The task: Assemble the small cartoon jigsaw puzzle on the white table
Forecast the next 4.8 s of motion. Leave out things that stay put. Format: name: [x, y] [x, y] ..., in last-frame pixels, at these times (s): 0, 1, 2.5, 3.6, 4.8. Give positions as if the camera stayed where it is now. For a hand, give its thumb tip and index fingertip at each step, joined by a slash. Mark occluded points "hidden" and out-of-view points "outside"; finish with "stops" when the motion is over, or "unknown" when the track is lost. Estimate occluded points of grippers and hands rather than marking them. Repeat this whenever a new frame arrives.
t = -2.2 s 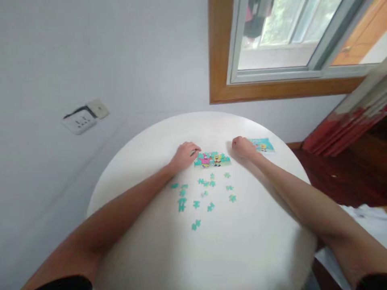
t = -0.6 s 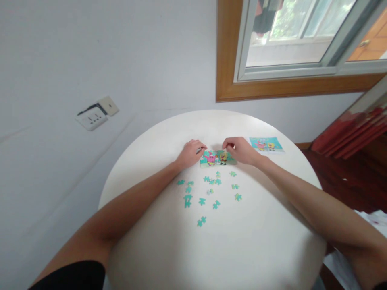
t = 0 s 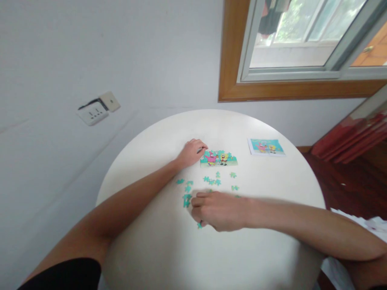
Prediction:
teal jigsaw piece: [200, 225] [225, 144] [224, 149] hidden hidden
left hand: [205, 149]/[208, 150] [213, 160]/[219, 157] [206, 148]/[209, 146] [202, 147]/[204, 148] [204, 148]/[204, 150]
right hand: [201, 226]/[202, 225] [227, 145]/[226, 145] [225, 149]/[226, 149] [233, 141]/[231, 143] [233, 142]/[231, 144]

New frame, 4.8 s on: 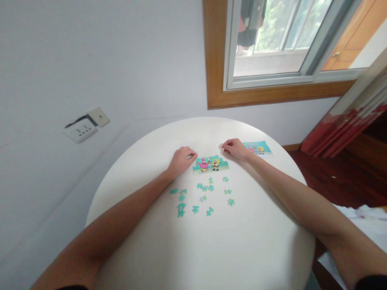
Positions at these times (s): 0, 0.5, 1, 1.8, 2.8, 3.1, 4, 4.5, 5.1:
pale green jigsaw piece: [203, 198] [203, 198] [203, 198] hidden [207, 157] [208, 159] hidden hidden hidden
left hand: [196, 155]/[197, 157] [197, 156]/[199, 157] [200, 170]/[202, 159] [204, 169]/[204, 159] [204, 169]/[205, 159] [205, 168]/[205, 159] [204, 166]/[208, 158] stops
right hand: [224, 147]/[222, 149] [223, 150]/[222, 153] [220, 156]/[218, 157] [206, 202]/[208, 202] [208, 153]/[207, 156] [208, 154]/[206, 157] [213, 147]/[210, 149] [206, 177]/[207, 178] [208, 193]/[206, 193]

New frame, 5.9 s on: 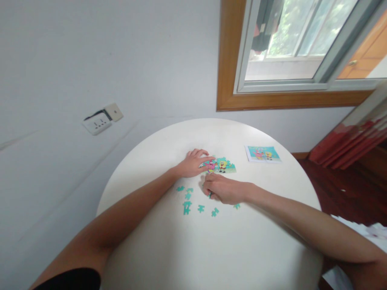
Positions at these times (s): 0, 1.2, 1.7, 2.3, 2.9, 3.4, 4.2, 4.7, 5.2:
teal jigsaw piece: [210, 194] [219, 155] [216, 156] [217, 157] hidden hidden hidden hidden hidden
green and teal jigsaw piece: [232, 182] [232, 182] [232, 182] [232, 182] [232, 182] [230, 182] [215, 160] [212, 158] [211, 155]
left hand: [211, 167]/[215, 159] [212, 168]/[215, 160] [211, 168]/[215, 160] [212, 168]/[215, 160] [211, 167]/[215, 158] [209, 165]/[214, 157] [212, 164]/[215, 158] [205, 159]/[213, 157] [206, 160]/[214, 157]
right hand: [214, 196]/[209, 198] [221, 155]/[219, 152] [218, 154]/[217, 155] [218, 153]/[217, 155] [226, 159]/[223, 161] [233, 181]/[229, 181] [218, 161]/[216, 160] [214, 155]/[213, 156] [214, 155]/[213, 156]

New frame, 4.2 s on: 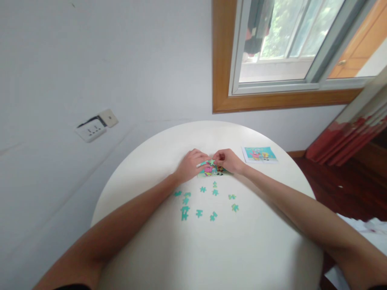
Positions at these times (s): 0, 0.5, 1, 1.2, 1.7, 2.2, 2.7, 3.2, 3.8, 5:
left hand: [209, 166]/[212, 160] [202, 162]/[211, 159] [203, 163]/[211, 160] [202, 162]/[209, 159] [203, 161]/[208, 160] [203, 163]/[209, 158] [204, 164]/[210, 158] [202, 164]/[211, 160] [201, 161]/[208, 157] [201, 161]/[206, 158]
right hand: [215, 163]/[214, 163] [212, 158]/[210, 159] [212, 158]/[210, 159] [213, 157]/[210, 158] [214, 158]/[210, 159] [214, 159]/[210, 159] [215, 158]/[210, 159] [217, 157]/[210, 158] [228, 151]/[221, 151] [217, 179]/[214, 182]

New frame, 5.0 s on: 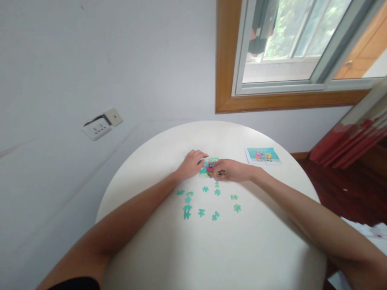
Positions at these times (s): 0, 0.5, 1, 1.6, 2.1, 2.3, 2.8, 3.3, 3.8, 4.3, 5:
light green jigsaw piece: [217, 184] [216, 185] [215, 162] [211, 162] [206, 158] stops
left hand: [203, 160]/[209, 158] [204, 160]/[209, 157] [211, 164]/[211, 160] [212, 166]/[210, 163] [206, 160]/[206, 158] [205, 160]/[206, 158] [205, 159]/[206, 158] [200, 160]/[208, 161] stops
right hand: [219, 179]/[216, 182] [222, 185]/[221, 188] [217, 162]/[218, 164] [213, 163]/[213, 164] [219, 155]/[217, 155] [221, 152]/[218, 153] [220, 153]/[217, 153] [221, 153]/[218, 154] [224, 154]/[219, 154] [227, 156]/[220, 156] [228, 157]/[221, 157]

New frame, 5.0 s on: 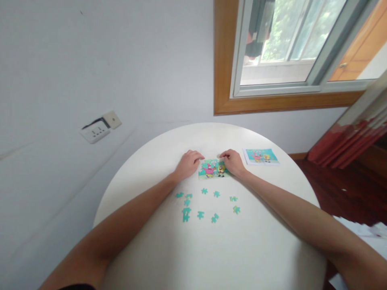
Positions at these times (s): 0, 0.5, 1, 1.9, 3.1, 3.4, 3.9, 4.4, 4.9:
teal and yellow jigsaw piece: [236, 210] [236, 210] [236, 210] [236, 210] [218, 167] [202, 159] [201, 161] [203, 163] [204, 163]
right hand: [227, 158]/[220, 158] [227, 159]/[220, 158] [227, 158]/[220, 158] [222, 159]/[216, 160] [219, 168]/[219, 170] [206, 158]/[204, 159] [206, 160]/[204, 162] [219, 153]/[216, 154] [224, 155]/[220, 155]

